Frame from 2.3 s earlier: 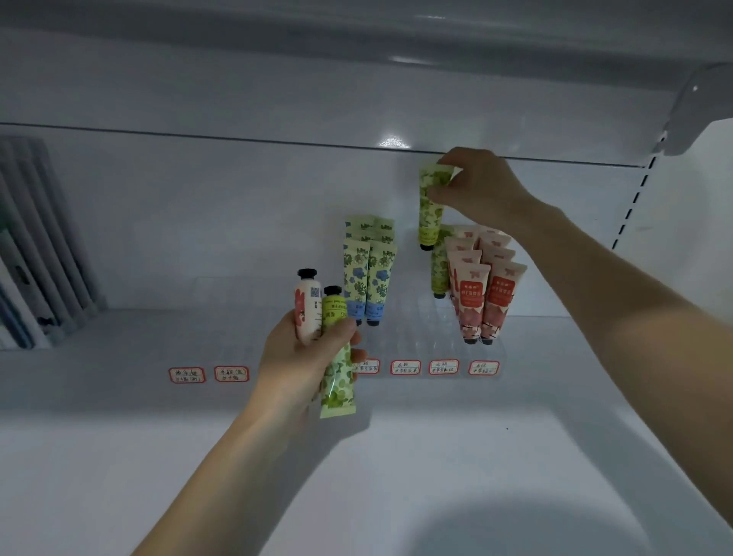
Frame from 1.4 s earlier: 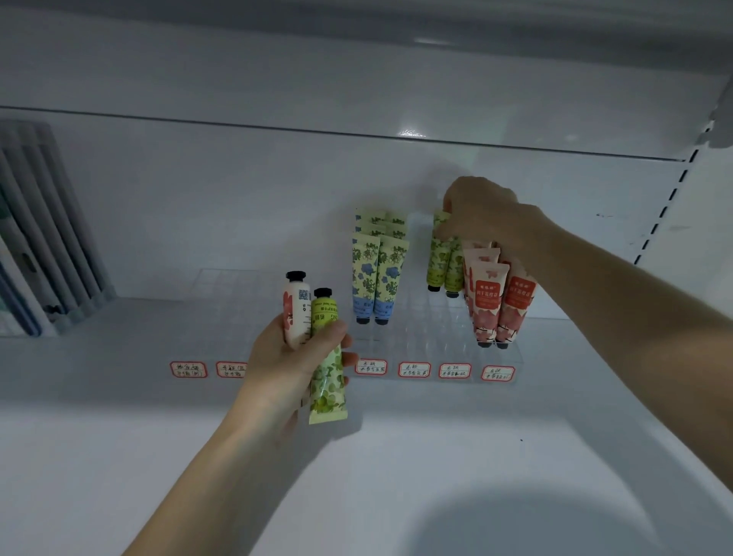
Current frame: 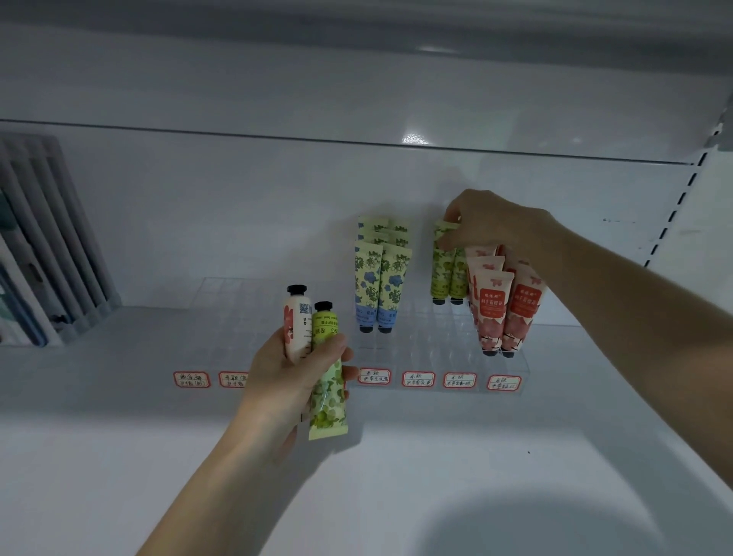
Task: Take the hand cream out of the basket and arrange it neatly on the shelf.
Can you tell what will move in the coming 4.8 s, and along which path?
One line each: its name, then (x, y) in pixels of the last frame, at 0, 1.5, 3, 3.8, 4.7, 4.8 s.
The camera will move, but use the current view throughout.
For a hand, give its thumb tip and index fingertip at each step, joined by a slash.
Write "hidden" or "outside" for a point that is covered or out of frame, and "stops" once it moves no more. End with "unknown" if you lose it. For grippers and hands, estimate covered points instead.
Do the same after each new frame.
green leaf-print hand cream tube: (328, 375) (434, 356) (459, 276) (461, 277) (460, 268) (460, 268)
pink and red hand cream tube: (298, 330) (341, 326) (319, 329) (326, 331) (413, 364) (423, 372)
left hand: (345, 336)/(340, 335) (401, 342)/(391, 333) (368, 335)/(357, 327) (369, 338)/(363, 332) (391, 346)/(428, 353) (405, 362)/(429, 357)
right hand: (434, 245)/(449, 231) (486, 381)/(482, 372) (460, 234)/(466, 236) (462, 244)/(474, 238) (433, 344)/(418, 318) (455, 355)/(445, 329)

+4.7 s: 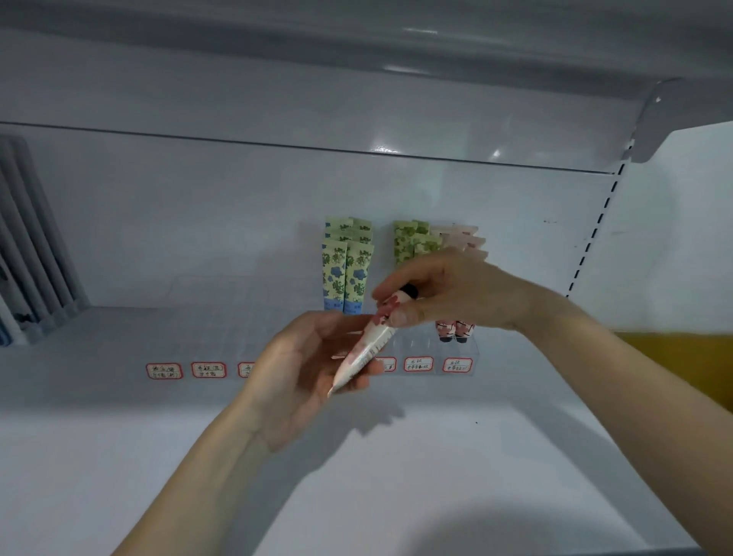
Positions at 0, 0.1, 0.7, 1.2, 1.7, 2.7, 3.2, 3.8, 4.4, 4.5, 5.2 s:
pink and red hand cream tube: (370, 340) (380, 348) (493, 268) (485, 303) (481, 315) (485, 324) stops
left hand: (350, 325)/(384, 333) (362, 337)/(385, 336) (430, 301)/(432, 288) (468, 457)/(438, 434) (468, 461)/(442, 433) (471, 457)/(447, 460) outside outside outside outside outside
right hand: (387, 324)/(374, 300) (407, 333)/(398, 310) (482, 279)/(488, 268) (478, 307)/(487, 301) (474, 321)/(480, 317) (492, 324)/(506, 314) (486, 389)/(488, 389) outside outside outside outside

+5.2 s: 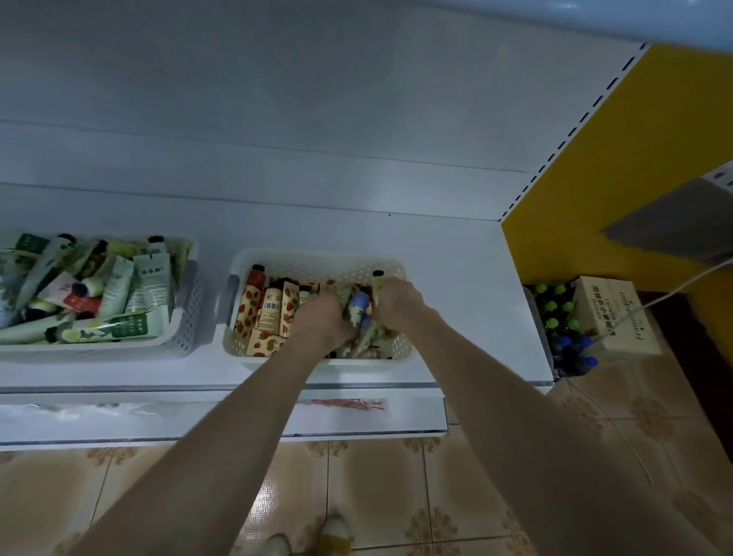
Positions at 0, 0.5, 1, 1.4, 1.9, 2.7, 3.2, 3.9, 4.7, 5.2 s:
green leaf-print hand cream tube: (374, 310) (365, 299) (364, 286) (379, 371) hidden hidden hidden hidden hidden hidden
blue floral hand cream tube: (356, 315) (356, 315) (335, 311) (297, 416) hidden hidden hidden hidden hidden hidden
blue floral hand cream tube: hidden (336, 289) (304, 284) (288, 341) hidden hidden hidden hidden hidden hidden
green leaf-print hand cream tube: (341, 297) (324, 282) (282, 285) (223, 364) hidden hidden hidden hidden hidden hidden
left hand: (357, 329)/(334, 313) (336, 311)/(326, 310) (328, 311)/(312, 304) (320, 387)/(309, 368) unknown
right hand: (375, 307)/(379, 309) (353, 310)/(357, 304) (340, 293)/(348, 279) (324, 342)/(338, 318) unknown

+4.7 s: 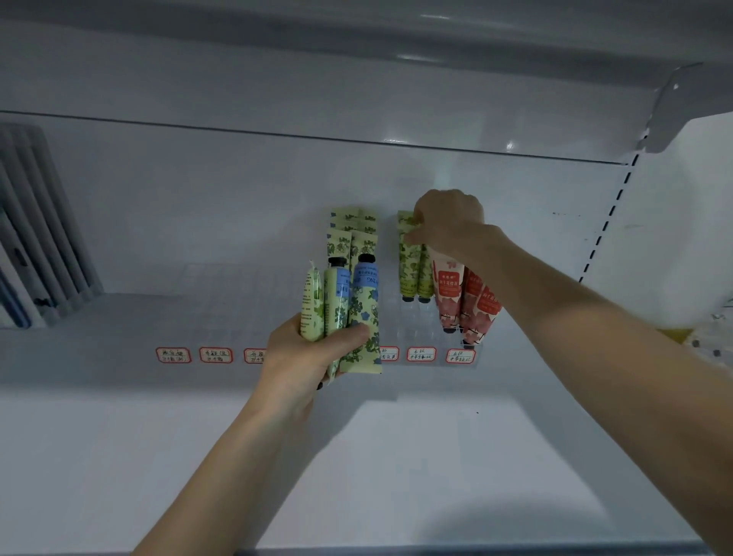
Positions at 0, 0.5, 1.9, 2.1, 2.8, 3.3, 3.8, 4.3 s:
blue floral hand cream tube: (363, 315) (400, 294) (365, 281) (358, 285) (357, 284) (331, 287) stops
blue floral hand cream tube: (336, 310) (346, 302) (269, 316) (271, 320) (280, 325) (292, 329) (319, 306) (372, 262)
green leaf-print hand cream tube: (313, 312) (319, 303) (242, 311) (246, 313) (250, 315) (257, 313) (246, 304) (238, 297)
left hand: (373, 331)/(361, 319) (382, 330)/(373, 310) (295, 308)/(283, 308) (298, 313)/(286, 312) (303, 316)/(287, 314) (312, 324)/(304, 316) (301, 312)/(298, 300) (282, 298)/(264, 293)
right hand: (408, 229)/(423, 220) (415, 232)/(406, 254) (359, 299)/(369, 297) (360, 300)/(373, 304) (357, 299)/(371, 306) (363, 255)/(368, 268) (364, 289)/(356, 301) (358, 280)/(375, 290)

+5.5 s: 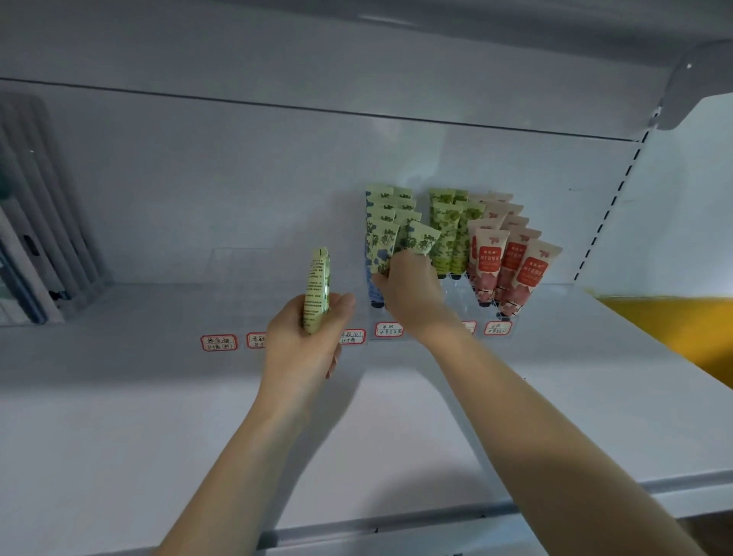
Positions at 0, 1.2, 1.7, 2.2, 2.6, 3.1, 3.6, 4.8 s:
green leaf-print hand cream tube: (316, 297) (358, 313) (428, 286) (476, 237) (472, 245) (470, 253) stops
left hand: (346, 294)/(340, 309) (368, 317)/(376, 309) (432, 305)/(418, 282) (490, 381)/(449, 374) (487, 398)/(447, 377) (489, 399)/(452, 372) (489, 401)/(449, 372) (528, 493)/(500, 487)
right hand: (391, 272)/(394, 281) (396, 267)/(420, 283) (441, 261)/(430, 261) (486, 203)/(481, 206) (475, 212)/(471, 211) (478, 220)/(486, 219) (477, 214)/(477, 208) (505, 320)/(499, 331)

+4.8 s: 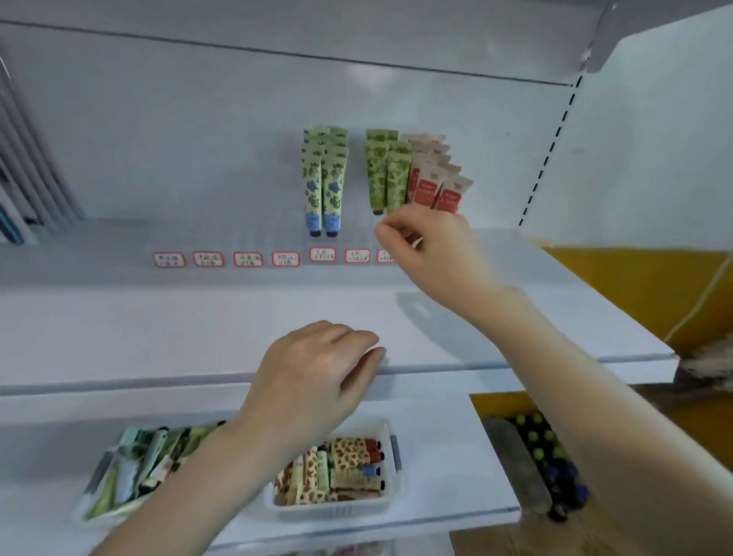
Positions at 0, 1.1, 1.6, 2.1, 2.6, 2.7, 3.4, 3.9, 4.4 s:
bunch of strawberry-print hand cream tubes: (301, 477) (302, 464) (307, 461) (310, 459) (305, 457) (306, 470) (303, 526) (302, 439) (305, 404)
strawberry-print hand cream tube: (354, 448) (354, 448) (344, 459) (342, 463) (345, 443) (340, 448) (347, 532) (435, 424) (406, 367)
left hand: (374, 350)/(367, 356) (324, 471)/(297, 471) (323, 481)/(302, 470) (313, 471)/(303, 460) (324, 453)/(315, 448) (330, 459)/(322, 450) (338, 548)/(318, 500) (357, 469)/(324, 409) (356, 440)/(329, 380)
right hand: (381, 227)/(382, 240) (367, 461)/(363, 464) (356, 467)/(354, 448) (352, 473)/(356, 456) (337, 438)/(345, 441) (330, 441)/(337, 445) (334, 466)/(323, 480) (401, 342)/(383, 358) (401, 297)/(378, 339)

